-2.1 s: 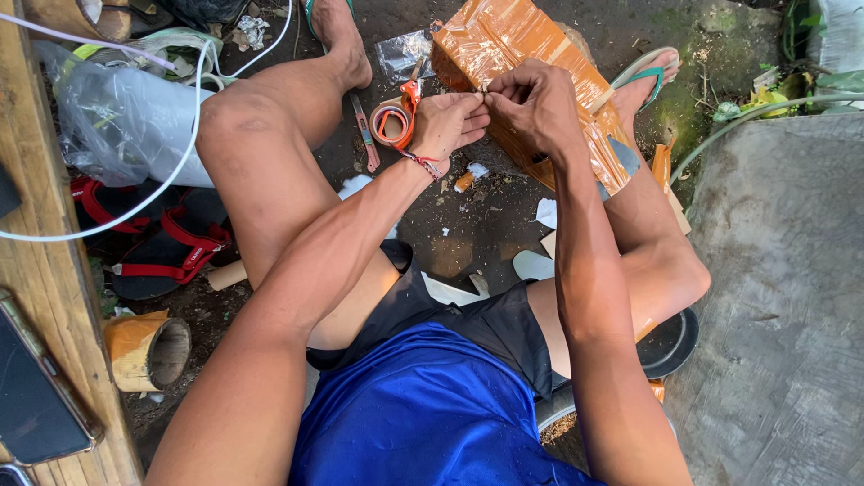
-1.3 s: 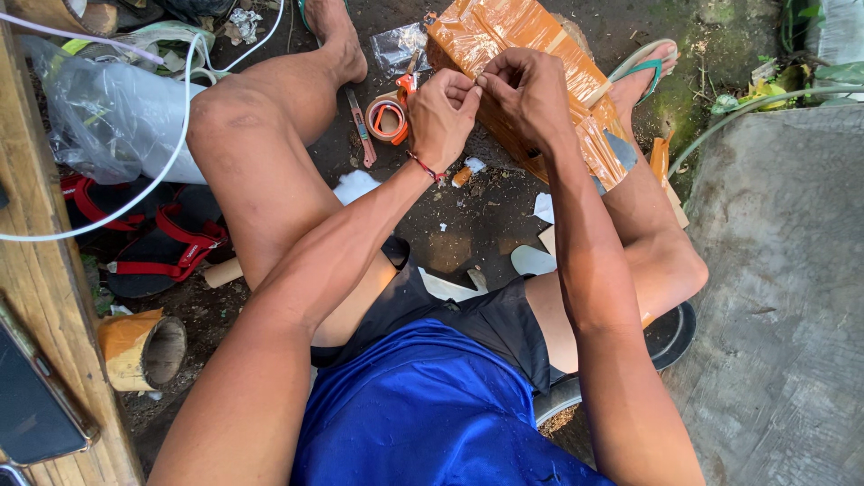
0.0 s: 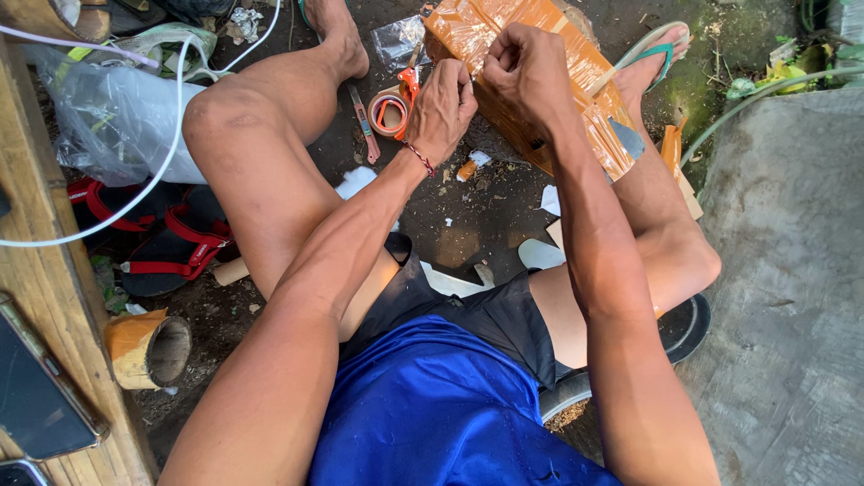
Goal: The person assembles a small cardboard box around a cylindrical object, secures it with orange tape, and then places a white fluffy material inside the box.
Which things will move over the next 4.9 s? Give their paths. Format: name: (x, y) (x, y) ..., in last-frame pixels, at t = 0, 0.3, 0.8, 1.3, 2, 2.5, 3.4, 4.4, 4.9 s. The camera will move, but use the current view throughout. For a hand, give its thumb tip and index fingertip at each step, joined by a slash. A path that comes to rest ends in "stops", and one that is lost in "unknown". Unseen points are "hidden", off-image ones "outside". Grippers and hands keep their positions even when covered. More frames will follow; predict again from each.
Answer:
right hand: (498, 60)/(497, 66) (499, 59)/(499, 66) (498, 60)/(499, 65) (491, 90)/(492, 69) (490, 90)/(488, 66) (486, 91)/(486, 67) stops

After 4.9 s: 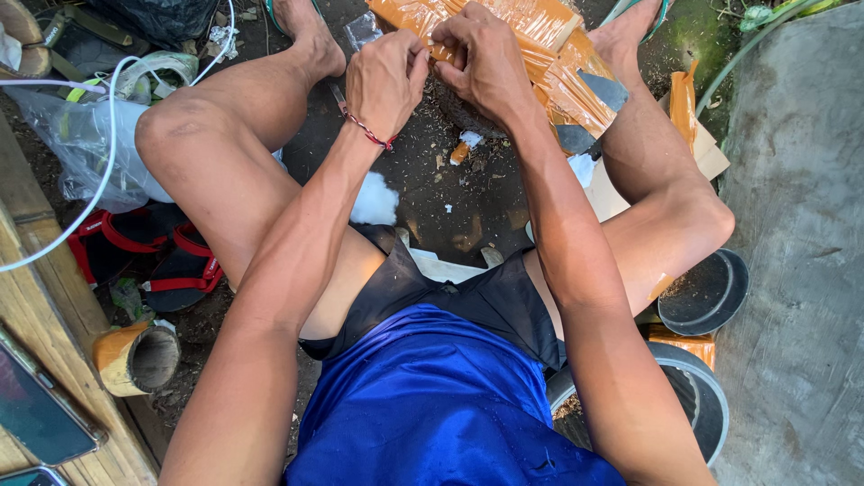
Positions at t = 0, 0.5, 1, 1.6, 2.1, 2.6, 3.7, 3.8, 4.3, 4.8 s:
cardboard box wrapped in orange tape: (497, 43) (497, 48) (493, 34) (482, 37) (524, 71) (527, 28) (524, 42) (519, 42) (503, 43) (504, 39)
pink utility knife: (339, 100) (339, 100) (339, 100) (339, 100) (339, 100) (350, 114) (460, 55) (452, 52) (440, 57) (442, 49)
left hand: (424, 51)/(415, 54) (426, 62)/(413, 62) (383, 61)/(370, 67) (238, 206)/(234, 205) (309, 79)/(306, 79) (373, 137)/(347, 138) (433, 92)/(441, 119) (431, 82)/(437, 109) (428, 83)/(443, 112) (434, 72)/(444, 95)
right hand: (446, 59)/(439, 36) (446, 62)/(439, 38) (443, 39)/(439, 14) (435, 60)/(434, 36) (492, 111)/(526, 43) (511, 6)/outside (477, 27)/outside (465, 34)/outside (457, 29)/outside (459, 29)/outside

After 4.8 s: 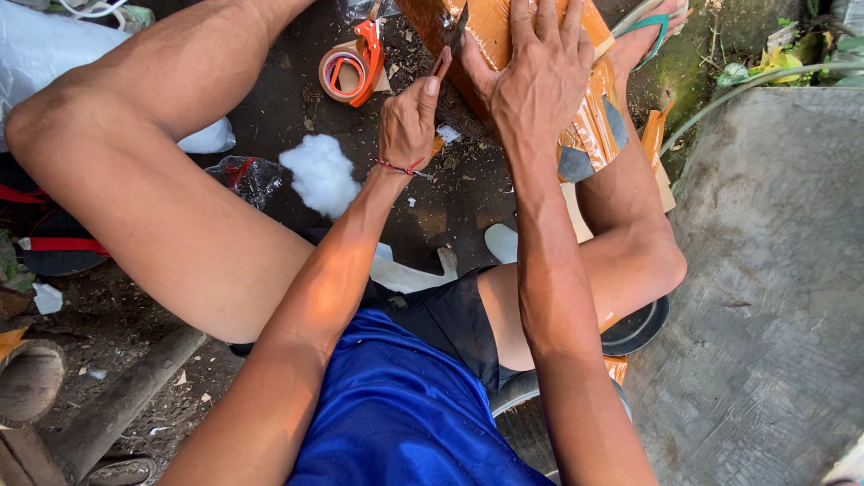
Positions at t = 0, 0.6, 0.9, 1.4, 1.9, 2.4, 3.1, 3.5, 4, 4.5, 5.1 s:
cardboard box wrapped in orange tape: (513, 61) (514, 56) (517, 54) (519, 55) (523, 60) (520, 47) (553, 71) (577, 61) (615, 115) (607, 124) (626, 125)
pink utility knife: (447, 57) (446, 56) (395, 55) (426, 23) (428, 24) (331, 105) (368, 215) stops
left hand: (431, 76)/(435, 97) (428, 58)/(435, 104) (432, 61)/(426, 80) (462, 34)/(446, 33) (448, 46)/(435, 57) (348, 133)/(331, 142) outside (595, 111)/outside (546, 206)/(561, 59) (543, 198)/(564, 69) (563, 197)/(562, 60)
right hand: (468, 37)/outside (474, 34)/outside (476, 36)/outside (473, 37)/outside (474, 36)/outside (511, 76)/(584, 13) (591, 191)/(621, 156) (663, 158)/(627, 105) (707, 157)/(674, 108) (645, 140)/(621, 127) (653, 204)/(640, 138)

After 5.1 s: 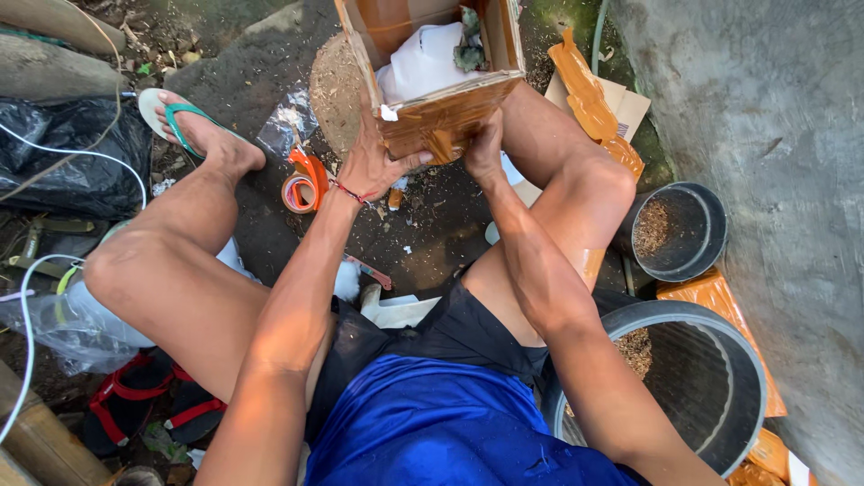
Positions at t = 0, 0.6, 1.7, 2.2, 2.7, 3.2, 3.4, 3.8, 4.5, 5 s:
cardboard box wrapped in orange tape: (432, 78) (374, 44) (358, 110) (343, 100) (320, 96) (314, 100) (324, 112) (324, 112) (324, 112) (334, 119)
orange tape dispenser: (304, 185) (304, 185) (304, 185) (306, 182) (287, 204) (258, 202) (343, 237) (366, 250) (340, 96) (340, 101)
left hand: (437, 159)/(360, 74) (394, 125)/(368, 79) (242, 149)/(254, 155) (334, 194)/(288, 177) (252, 186)/(278, 193) (236, 243)/(255, 221) (310, 303)/(299, 275) (342, 309)/(327, 292) (321, 130)/(342, 116) (315, 136)/(337, 114)
right hand: (491, 115)/(462, 77) (432, 150)/(480, 62) (415, 160)/(422, 79) (428, 175)/(432, 84) (408, 173)/(408, 111) (387, 148)/(396, 113) (362, 173)/(354, 160) (372, 215)/(366, 208) (383, 75)/(384, 77) (385, 65)/(384, 80)

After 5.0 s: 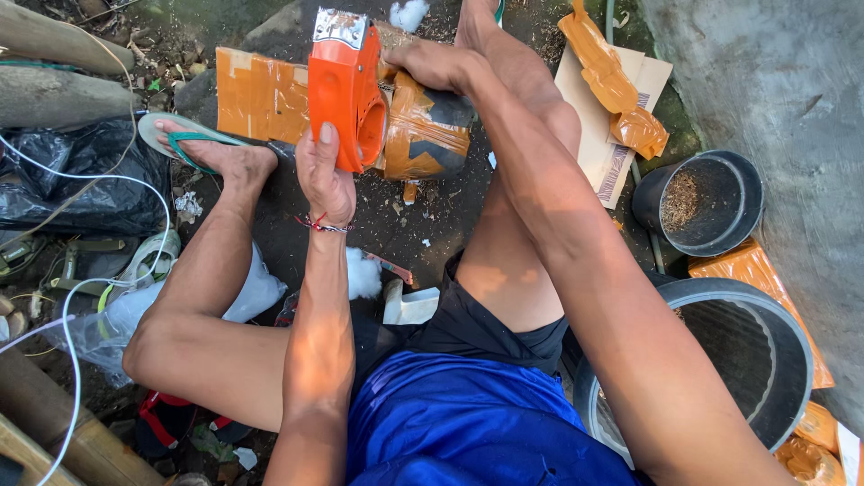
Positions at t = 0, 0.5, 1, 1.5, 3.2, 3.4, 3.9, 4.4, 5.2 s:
cardboard box wrapped in orange tape: (340, 111) (333, 103) (322, 110) (307, 64) (309, 37) (323, 49) (334, 18) (332, 23) (330, 31)
orange tape dispenser: (346, 92) (332, 107) (330, 193) (353, 54) (332, 106) (335, 80) (350, 23) (332, 109) (352, 23)
left hand: (322, 130)/(343, 105) (309, 138)/(337, 132) (317, 213)/(330, 213) (344, 54)/(348, 86) (319, 124)/(326, 145) (315, 71)/(319, 110) outside/(319, 33) (322, 120)/(327, 138) outside/(315, 10)
right hand: (388, 48)/(388, 64) (393, 180)/(412, 65) (397, 176)/(410, 69) (391, 136)/(411, 11) (387, 54)/(392, 12) (391, 43)/(407, 22) (373, 54)/outside unknown

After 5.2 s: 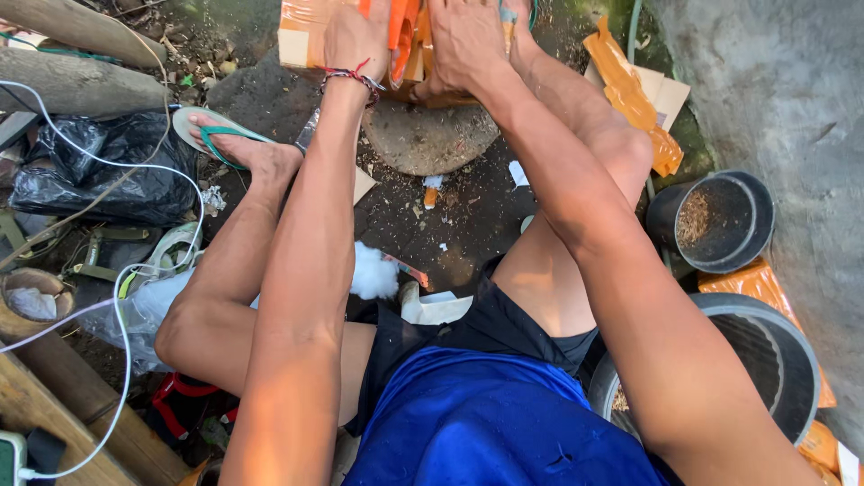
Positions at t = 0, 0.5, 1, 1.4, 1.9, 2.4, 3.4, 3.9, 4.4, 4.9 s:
cardboard box wrapped in orange tape: (391, 40) (384, 44) (377, 47) (372, 50) (411, 55) (356, 76) (369, 62) (380, 52) (407, 63) (373, 65)
orange tape dispenser: (401, 34) (382, 67) (386, 139) (399, 59) (411, 74) (402, 138) (392, 154) (447, 51) (416, 136) (449, 59)
left hand: outside/(366, 19) (367, 56)/(363, 97) (375, 150)/(379, 159) (387, 51)/(390, 86) (402, 69)/(396, 113) (396, 152)/(396, 168) (388, 162)/(380, 180) (442, 30)/(421, 71) (409, 137)/(401, 157) (441, 33)/(421, 66)

